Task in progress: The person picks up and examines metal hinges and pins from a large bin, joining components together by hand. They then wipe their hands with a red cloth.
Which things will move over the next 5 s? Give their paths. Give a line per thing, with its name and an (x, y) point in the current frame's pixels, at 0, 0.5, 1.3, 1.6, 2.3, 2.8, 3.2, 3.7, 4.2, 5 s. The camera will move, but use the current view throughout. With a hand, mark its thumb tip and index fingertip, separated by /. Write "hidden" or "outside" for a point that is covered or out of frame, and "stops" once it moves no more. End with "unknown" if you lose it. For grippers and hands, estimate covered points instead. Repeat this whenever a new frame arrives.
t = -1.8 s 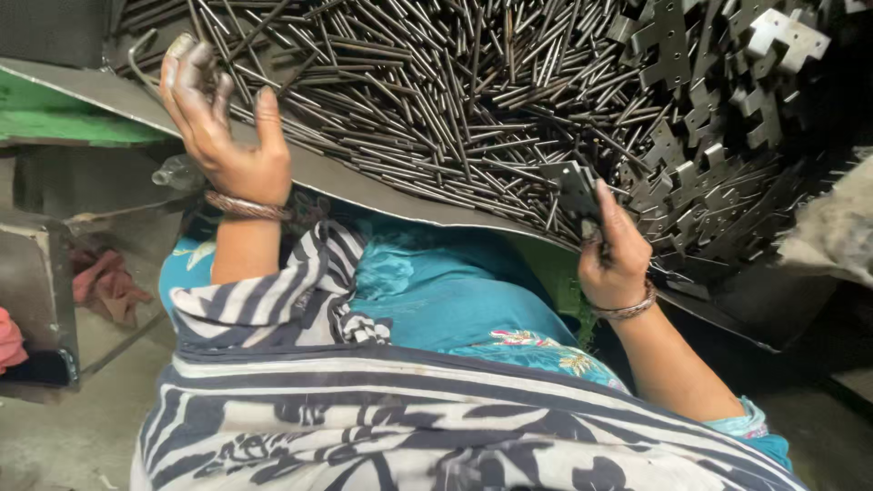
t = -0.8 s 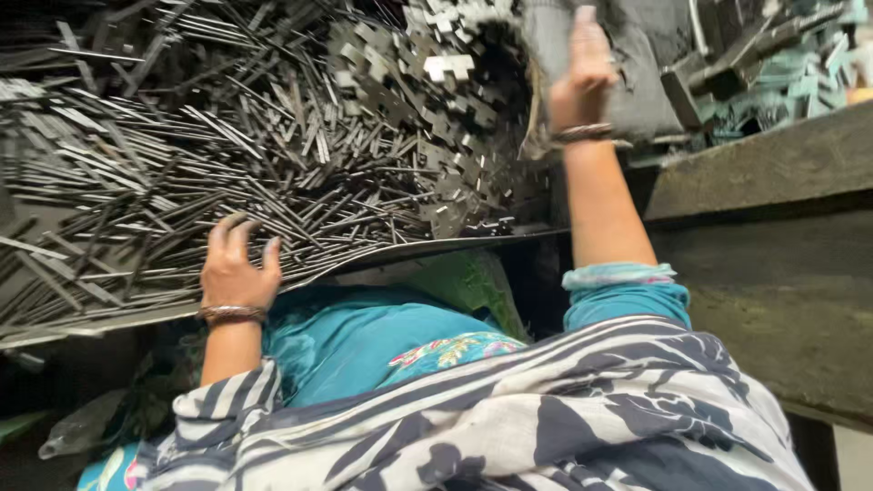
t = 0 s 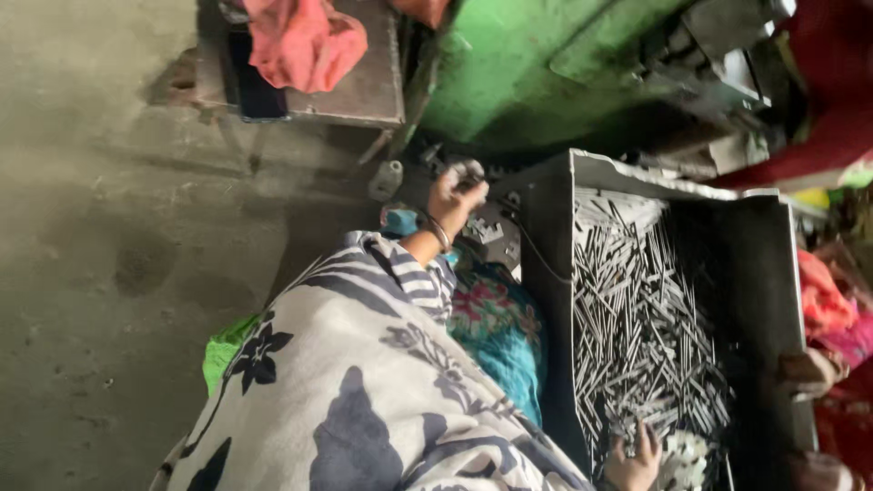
red cloth: (303, 41) (330, 49) (682, 283) (649, 283) (664, 345) (836, 379) (637, 256) (770, 174) (611, 255) (607, 273)
left hand: (485, 184)/(481, 175) (361, 96)/(301, 63) (643, 339)/(674, 284) (638, 317)/(653, 292) (650, 306)/(674, 360) (648, 327)/(673, 319) (599, 180)/(682, 210) (606, 195)/(698, 218) (551, 281)/(587, 269) (561, 296)/(601, 276)
right hand: (618, 422)/(644, 405) (584, 364)/(607, 343) (580, 311)/(613, 287) (566, 311)/(603, 288) (621, 331)/(683, 304) outside (570, 301)/(602, 258) (746, 194)/(799, 161) (544, 280)/(588, 242) (527, 305)/(572, 265)

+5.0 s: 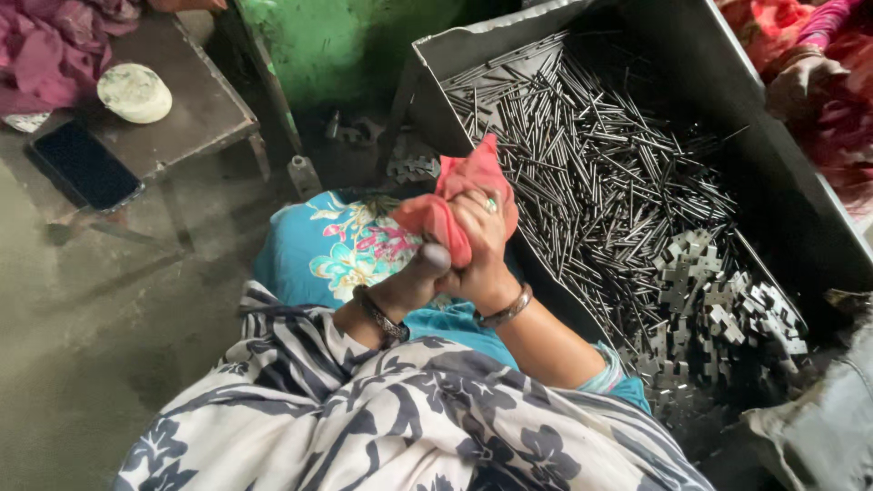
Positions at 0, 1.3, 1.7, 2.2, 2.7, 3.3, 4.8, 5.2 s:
red cloth: (461, 202) (497, 234) (502, 231) (476, 203) (492, 247) (435, 164) (431, 197) (419, 214)
left hand: (440, 247)/(475, 198) (474, 272)/(477, 212) (481, 265)/(488, 218) (440, 246)/(440, 191) (465, 248)/(464, 205) (450, 204)/(422, 163) (437, 201)/(436, 191) (427, 208)/(429, 200)
right hand: (424, 271)/(434, 212) (499, 236)/(498, 206) (504, 217)/(516, 183) (412, 277)/(443, 192) (533, 178)/(495, 117) (511, 225)/(437, 193) (479, 219)/(433, 212) (459, 216)/(430, 221)

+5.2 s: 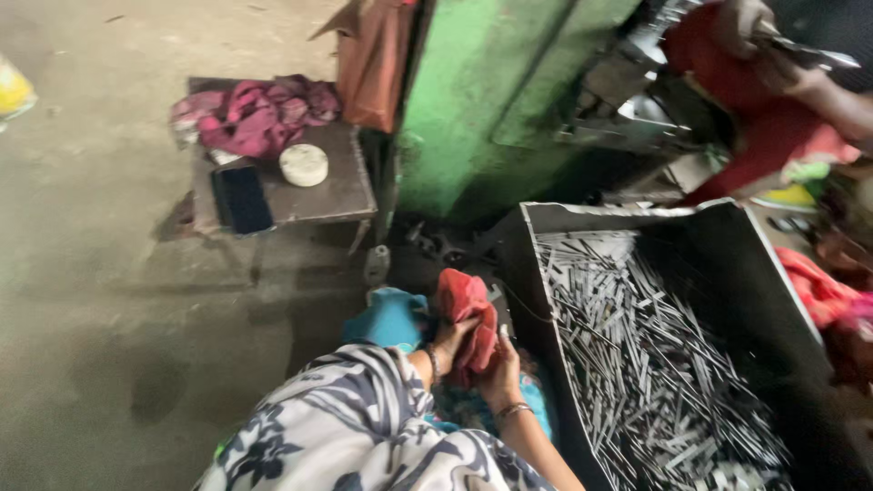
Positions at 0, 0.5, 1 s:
right hand: (504, 331)/(476, 327) (504, 314)/(489, 308) (494, 320)/(477, 314)

